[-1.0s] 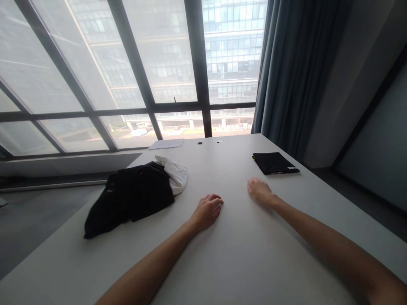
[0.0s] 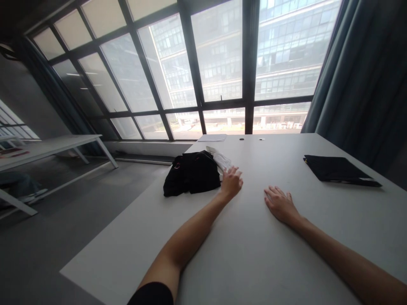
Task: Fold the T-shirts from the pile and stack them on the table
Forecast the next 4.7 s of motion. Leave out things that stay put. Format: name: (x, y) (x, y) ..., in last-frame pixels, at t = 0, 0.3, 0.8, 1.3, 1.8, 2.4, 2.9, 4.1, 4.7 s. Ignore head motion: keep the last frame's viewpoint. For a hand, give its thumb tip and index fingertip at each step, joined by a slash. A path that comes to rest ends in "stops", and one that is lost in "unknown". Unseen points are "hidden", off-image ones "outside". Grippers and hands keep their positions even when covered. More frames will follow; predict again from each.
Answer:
large white T-shirt: (220, 158) (220, 158) (219, 164) (228, 164) (244, 174) (261, 182) (270, 189) (280, 200) (279, 201)
crumpled black T-shirt: (192, 174) (192, 174) (186, 173) (186, 173) (191, 173) (197, 170) (196, 169) (196, 164) (196, 164)
left hand: (240, 178)/(242, 173) (219, 170)/(218, 164) (215, 172)/(220, 166) (215, 171)/(217, 166) (214, 171)/(216, 168) (210, 169)/(211, 167) (222, 166)/(221, 161) (241, 169)/(243, 162) (220, 188)/(219, 190)
right hand: (267, 197)/(264, 191) (261, 190)/(260, 185) (215, 155)/(218, 150) (243, 152)/(243, 153) (274, 167)/(273, 166) (313, 187)/(312, 182) (334, 199)/(337, 193) (296, 197)/(292, 194) (306, 191)/(302, 189)

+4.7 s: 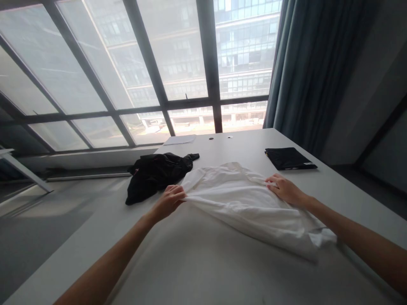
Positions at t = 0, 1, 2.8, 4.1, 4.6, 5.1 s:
large white T-shirt: (245, 202) (247, 200) (247, 192) (243, 219) (242, 214) (241, 216)
small crumpled white garment: hidden (268, 258) (157, 163) (162, 160) stops
left hand: (188, 199)/(187, 201) (232, 235)/(242, 224) (170, 165)/(170, 161) (232, 164)/(231, 158) (207, 173)/(204, 168) (220, 175)/(222, 168)
right hand: (268, 185)/(265, 184) (275, 187)/(270, 180) (255, 193)/(247, 178) (250, 168)/(245, 166) (257, 171)/(261, 165) (248, 173)/(248, 164)

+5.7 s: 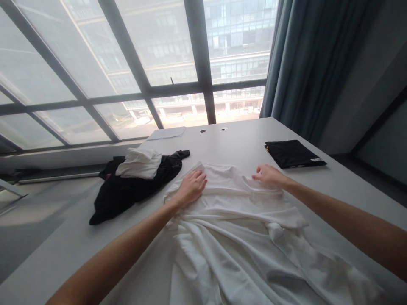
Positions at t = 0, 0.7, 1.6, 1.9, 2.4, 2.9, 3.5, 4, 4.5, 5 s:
large white T-shirt: (238, 233) (237, 225) (239, 212) (239, 212) (239, 212) (239, 213) (243, 215) (243, 217) (248, 228) (250, 240)
folded black T-shirt: (294, 153) (294, 153) (295, 152) (294, 151) (299, 145) stops
left hand: (206, 179)/(207, 175) (201, 168)/(203, 162) (223, 177)/(226, 169) (228, 184)/(231, 174) (228, 185)/(232, 175) (216, 186)/(217, 175) (192, 168)/(188, 163) (208, 176)/(207, 168) (211, 192)/(214, 183) (210, 190)/(213, 185)
right hand: (253, 176)/(256, 173) (251, 165)/(250, 157) (277, 154)/(279, 150) (279, 161)/(279, 152) (288, 153)/(288, 147) (256, 180)/(254, 171) (268, 185)/(264, 175) (269, 184)/(265, 174) (278, 178)/(271, 172) (303, 233)/(308, 234)

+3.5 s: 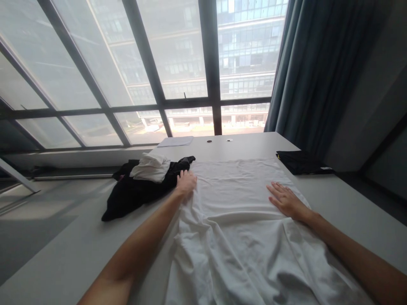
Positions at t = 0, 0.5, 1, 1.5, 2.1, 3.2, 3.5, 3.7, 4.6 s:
large white T-shirt: (245, 225) (245, 227) (250, 240) (252, 256) (252, 237) (266, 275) (261, 288) (262, 295) outside
left hand: (198, 175)/(195, 170) (213, 184)/(212, 176) (215, 199)/(218, 191) (214, 196)/(217, 192) (216, 196)/(217, 193) outside/(225, 291) outside outside (135, 297)/(149, 261)
right hand: (270, 196)/(266, 187) (271, 196)/(267, 186) (279, 189)/(273, 184) (303, 245)/(308, 247) outside/(398, 229) (360, 264)/(349, 241) (360, 265)/(348, 241) (369, 275)/(357, 248) (278, 301)/(264, 266)

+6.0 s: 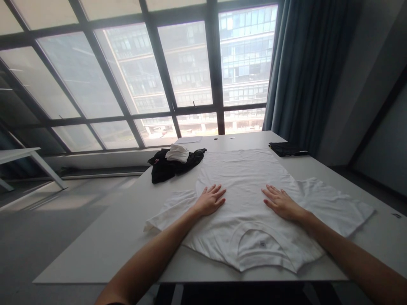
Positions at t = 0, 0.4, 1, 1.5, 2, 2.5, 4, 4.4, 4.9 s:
right hand: (265, 200)/(262, 190) (280, 184)/(277, 180) (328, 177)/(315, 172) (305, 176)/(298, 173) (261, 176)/(257, 176) (263, 178)/(259, 178) (271, 154)/(264, 154) (273, 147)/(266, 148) (269, 141)/(262, 142)

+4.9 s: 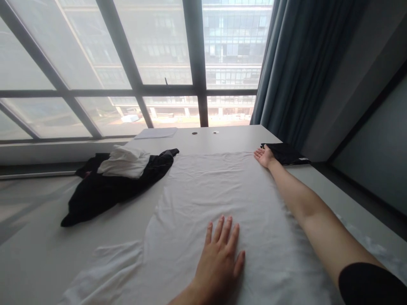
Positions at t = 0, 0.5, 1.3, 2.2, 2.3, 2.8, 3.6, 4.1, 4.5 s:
right hand: (264, 146)/(254, 146) (234, 154)/(227, 159) (215, 165)/(207, 173) (191, 155)/(187, 154) (194, 150)/(190, 147) (188, 146)/(183, 147) (232, 144)/(226, 141) (253, 147)/(248, 145) (249, 186)/(240, 189)

